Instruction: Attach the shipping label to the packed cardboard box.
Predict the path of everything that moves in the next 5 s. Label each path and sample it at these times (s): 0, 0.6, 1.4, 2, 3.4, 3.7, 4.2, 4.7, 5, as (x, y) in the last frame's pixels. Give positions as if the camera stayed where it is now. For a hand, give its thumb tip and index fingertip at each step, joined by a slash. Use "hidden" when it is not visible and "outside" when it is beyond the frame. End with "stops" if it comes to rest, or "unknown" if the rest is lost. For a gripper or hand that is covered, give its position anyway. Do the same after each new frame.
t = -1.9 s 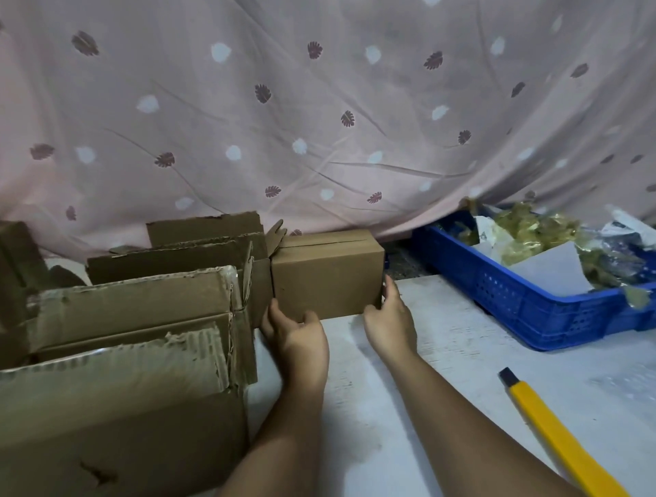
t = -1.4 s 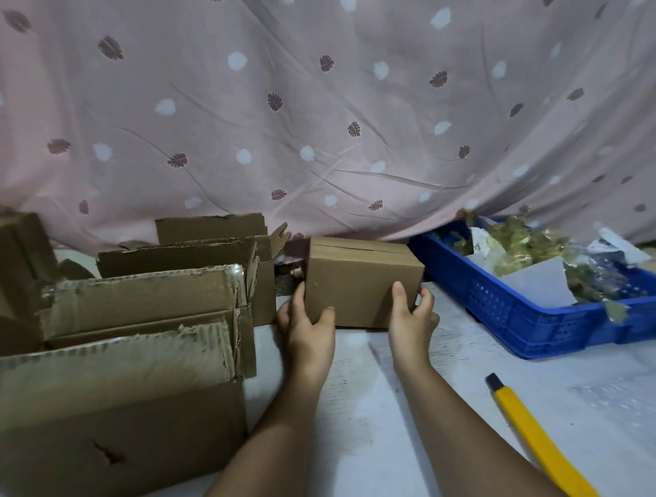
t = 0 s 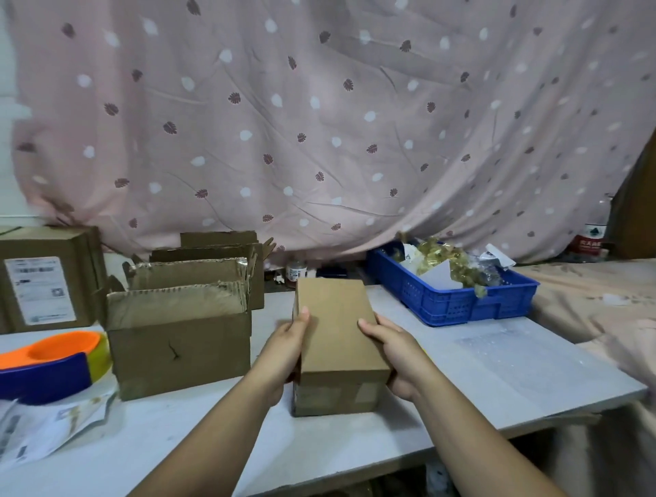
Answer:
sealed brown cardboard box: (338, 346) (325, 357) stops
white printed shipping label: (49, 425) (49, 425) (72, 416) (70, 441) (201, 300) (209, 279) (291, 259) (261, 256) (258, 258)
white label backing paper: hidden hidden hidden hidden (89, 338) (114, 317) (87, 329) (147, 330) (177, 330)
left hand: (308, 305)/(320, 323) (301, 327)/(290, 313) outside/(10, 404) outside (123, 283)/(124, 273) (111, 269)/(128, 263) (58, 284)/(78, 263) (206, 288)/(213, 269) (191, 293)/(205, 269)
right hand: (356, 319)/(349, 308) (341, 317)/(342, 311) (131, 441)/(109, 411) (98, 414)/(111, 424) (104, 303)/(137, 343) (167, 293)/(152, 308) (279, 254)/(273, 249) (241, 256)/(220, 261) (238, 256)/(218, 263)

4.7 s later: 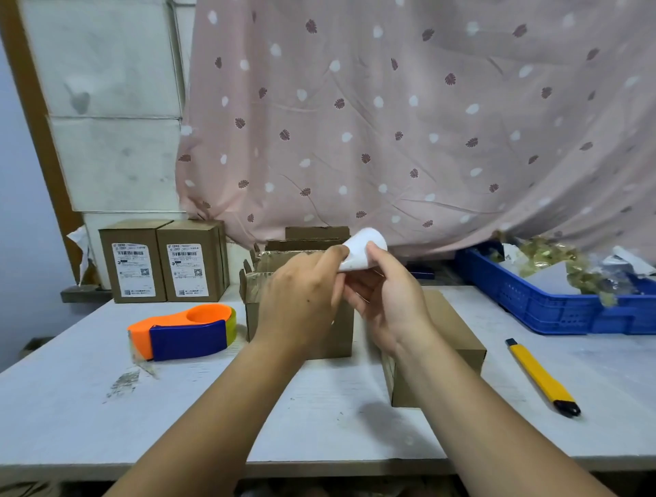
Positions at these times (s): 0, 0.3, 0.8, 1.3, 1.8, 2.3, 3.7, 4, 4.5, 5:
white printed shipping label: (361, 249) (359, 251) (376, 214) (402, 216) (473, 243) (481, 286) (424, 288) (432, 283) (421, 301) (418, 308)
white label backing paper: (310, 298) (328, 301) (356, 307) (438, 275) (545, 263) (544, 276) (549, 278) stops
left hand: (338, 270)/(341, 255) (323, 275)/(332, 255) (347, 212)/(360, 219) (381, 219)/(382, 214) (447, 255)/(450, 245) (455, 282)/(462, 278) (418, 270)/(412, 280) (424, 258)/(412, 280) (415, 279)/(409, 290) (414, 284)/(409, 293)
right hand: (363, 245)/(346, 249) (360, 245)/(342, 250) (338, 257)/(347, 222) (451, 261)/(461, 246) (578, 261)/(568, 245) (533, 283)/(542, 296) (439, 289)/(441, 262) (433, 310)/(431, 301) (430, 319)/(421, 325) (429, 334)/(419, 330)

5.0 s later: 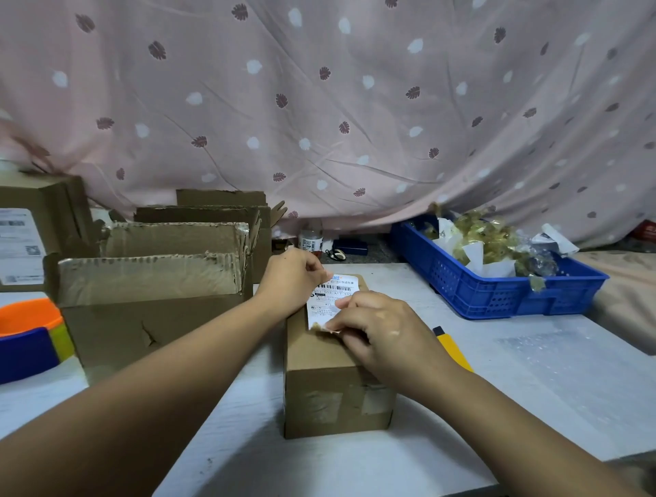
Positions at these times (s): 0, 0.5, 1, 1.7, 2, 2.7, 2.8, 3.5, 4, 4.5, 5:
sealed brown cardboard box: (338, 361) (338, 361) (338, 361) (338, 361) (338, 361) (338, 361) (338, 361) (338, 361) (338, 361) (343, 362) (361, 298)
white printed shipping label: (332, 301) (330, 304) (332, 305) (333, 310) (336, 310) (341, 317) (342, 317) (341, 317) (341, 317) (342, 319) (364, 288)
left hand: (331, 269)/(324, 281) (333, 272)/(325, 284) (332, 279)/(324, 281) (295, 274)/(313, 263) (323, 304)/(340, 289) (335, 353)/(344, 291) (338, 356)/(343, 289) (337, 339)/(340, 284) (351, 362)/(330, 283) (344, 343)/(309, 284) (359, 332)/(304, 231)
right hand: (339, 339)/(328, 334) (342, 329)/(324, 330) (338, 329)/(328, 325) (326, 360)/(308, 336) (324, 357)/(315, 336) (385, 296)/(384, 335) (374, 285)/(367, 301) (352, 337)/(349, 273) (350, 348)/(352, 276) (348, 345)/(357, 293) (372, 323)/(376, 258)

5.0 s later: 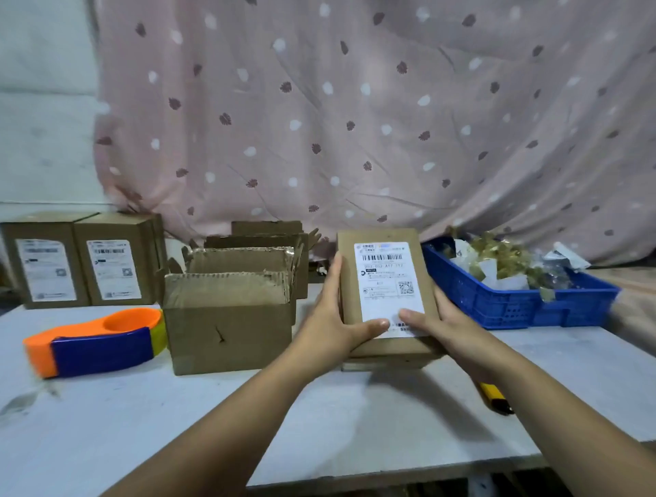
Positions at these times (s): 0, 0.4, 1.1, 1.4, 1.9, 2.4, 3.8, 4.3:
sealed brown cardboard box: (387, 297) (357, 208) (130, 165) (68, 152) (134, 215) (190, 234) (181, 254) (181, 254)
white printed shipping label: (390, 289) (359, 216) (150, 192) (81, 189) (139, 235) (193, 249) (179, 264) (179, 264)
left hand: (387, 325)/(342, 250) (348, 265)/(292, 166) (113, 177)/(69, 123) (40, 174)/outside (119, 227)/(96, 197) (178, 243)/(162, 222) (137, 231)/(163, 233) (200, 306)/(183, 291)
right hand: (397, 316)/(398, 269) (369, 250)/(396, 174) (157, 206)/(199, 140) (84, 176)/(101, 166) (146, 205)/(158, 207) (193, 223)/(214, 226) (213, 233)/(215, 231) (299, 250)/(297, 243)

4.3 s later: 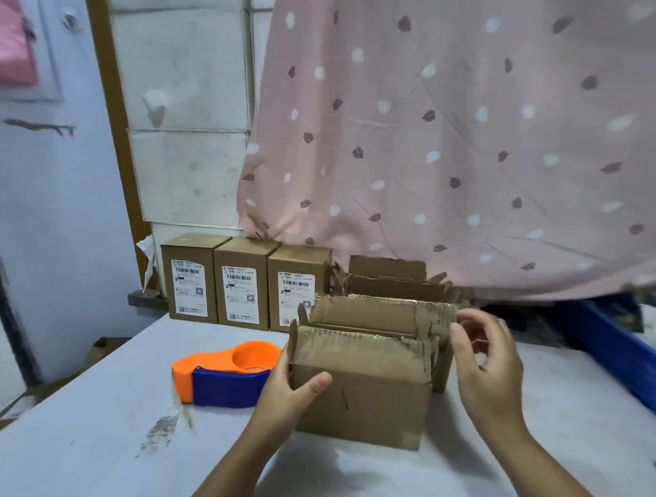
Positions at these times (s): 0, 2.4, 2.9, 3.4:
open cardboard box with torn mark: (359, 387) hidden hidden (421, 397)
open cardboard box with taped flap: (381, 323) hidden hidden (420, 325)

